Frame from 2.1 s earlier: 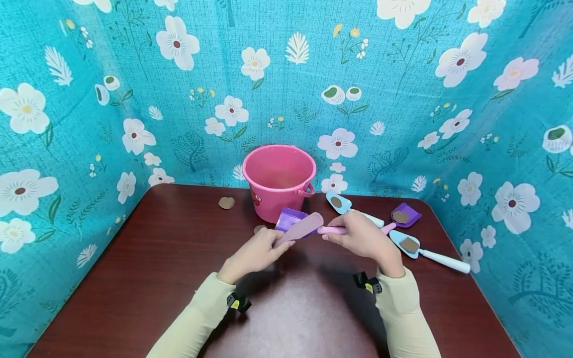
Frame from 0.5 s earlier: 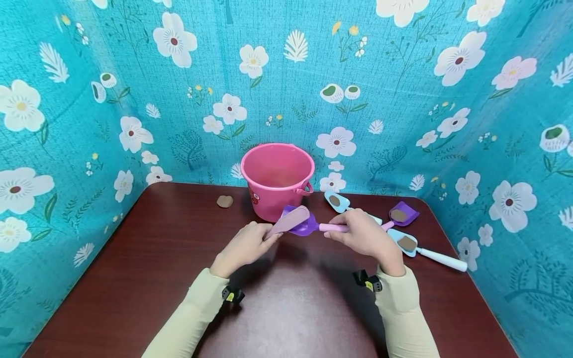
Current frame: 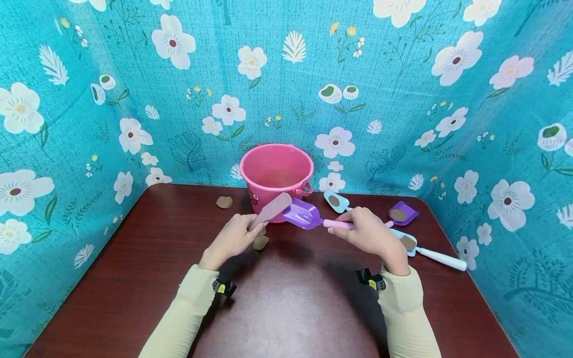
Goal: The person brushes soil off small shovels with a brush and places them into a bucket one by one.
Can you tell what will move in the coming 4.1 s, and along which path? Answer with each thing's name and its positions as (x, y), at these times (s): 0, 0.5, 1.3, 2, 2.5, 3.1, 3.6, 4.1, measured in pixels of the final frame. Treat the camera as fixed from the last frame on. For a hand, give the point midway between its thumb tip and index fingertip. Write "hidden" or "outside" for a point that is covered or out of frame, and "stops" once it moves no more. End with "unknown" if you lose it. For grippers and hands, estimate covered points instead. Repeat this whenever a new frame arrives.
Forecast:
mauve pink brush: (271, 210) (268, 204) (294, 221) (274, 211) (296, 222) (275, 210) (296, 220) (283, 215)
left hand: (269, 231) (271, 224) (285, 244) (271, 234) (288, 244) (274, 232) (289, 244) (277, 237)

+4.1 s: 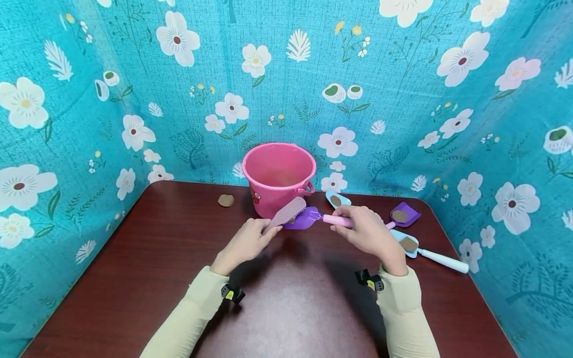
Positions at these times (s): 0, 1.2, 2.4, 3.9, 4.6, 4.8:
purple shovel with pink handle: (324, 218) (326, 218) (322, 218) (328, 215) (344, 185) (321, 162)
left hand: (279, 236) (283, 237) (292, 239) (282, 233) (275, 233) (275, 235)
right hand: (337, 224) (339, 224) (335, 224) (341, 221) (355, 192) (333, 169)

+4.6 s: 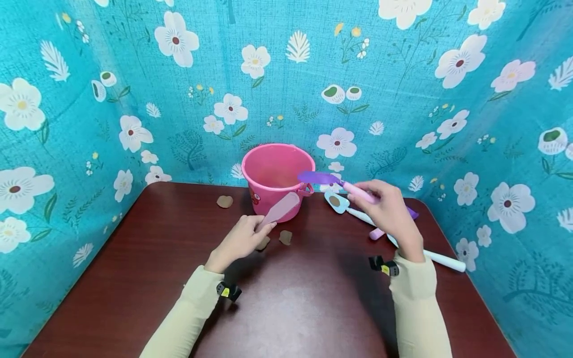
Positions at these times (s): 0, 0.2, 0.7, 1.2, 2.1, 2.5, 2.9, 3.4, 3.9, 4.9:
mauve pink brush: (279, 210) (281, 213) (284, 217) (282, 217) (284, 217) (283, 216) (281, 214) (287, 219) (296, 226) (286, 220)
purple shovel with pink handle: (345, 186) (322, 164) (290, 173) (284, 180) (277, 186) stops
light blue shovel: (352, 212) (352, 212) (352, 212) (352, 212) (352, 212) (350, 211) (352, 207) (324, 231) (314, 233) (327, 231)
left hand: (275, 234) (275, 236) (278, 238) (277, 238) (277, 239) (277, 237) (275, 236) (280, 240) (291, 246) (281, 240)
right hand: (355, 193) (332, 170) (298, 169) (291, 177) (359, 200) (361, 217) (362, 212) (339, 232) (327, 235) (336, 233)

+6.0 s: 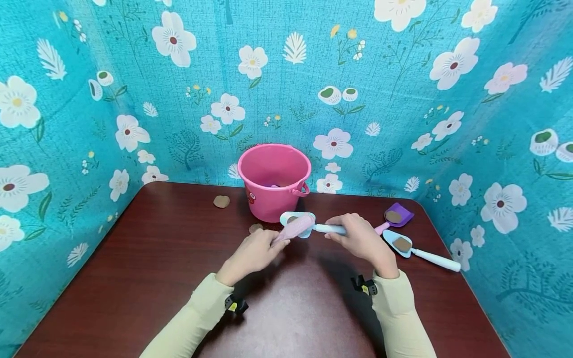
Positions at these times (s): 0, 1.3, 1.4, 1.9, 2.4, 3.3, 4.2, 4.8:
mauve pink brush: (295, 227) (296, 227) (290, 226) (275, 214) (287, 217) (276, 212) (291, 221) (270, 210)
left hand: (287, 247) (289, 246) (285, 244) (269, 233) (282, 240) (273, 233) (285, 244) (268, 232)

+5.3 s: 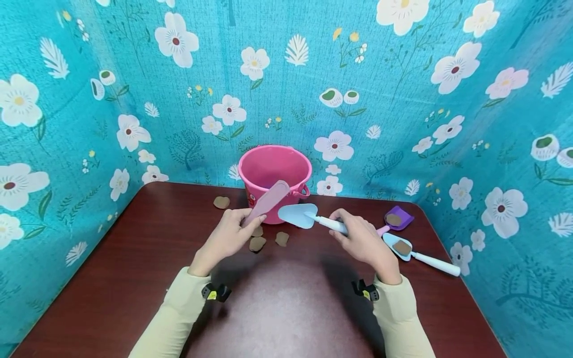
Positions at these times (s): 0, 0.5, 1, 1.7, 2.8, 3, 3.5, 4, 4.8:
mauve pink brush: (268, 202) (272, 204) (292, 220) (293, 216) (278, 212) (279, 208) (292, 218) (276, 210) (291, 217)
left hand: (268, 225) (272, 229) (285, 244) (287, 241) (275, 234) (277, 232) (287, 242) (273, 232) (287, 241)

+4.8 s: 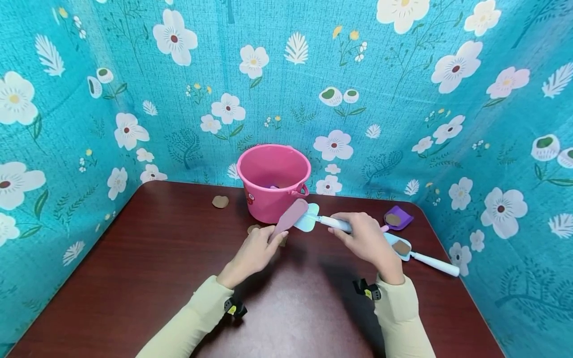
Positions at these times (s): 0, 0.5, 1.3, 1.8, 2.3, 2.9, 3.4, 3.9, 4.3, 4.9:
mauve pink brush: (290, 217) (276, 210) (293, 219) (278, 210) (295, 220) (275, 209) (294, 218) (279, 209) (272, 205) (294, 218)
left hand: (286, 241) (273, 234) (292, 244) (277, 233) (290, 244) (274, 232) (289, 243) (276, 233) (274, 229) (291, 243)

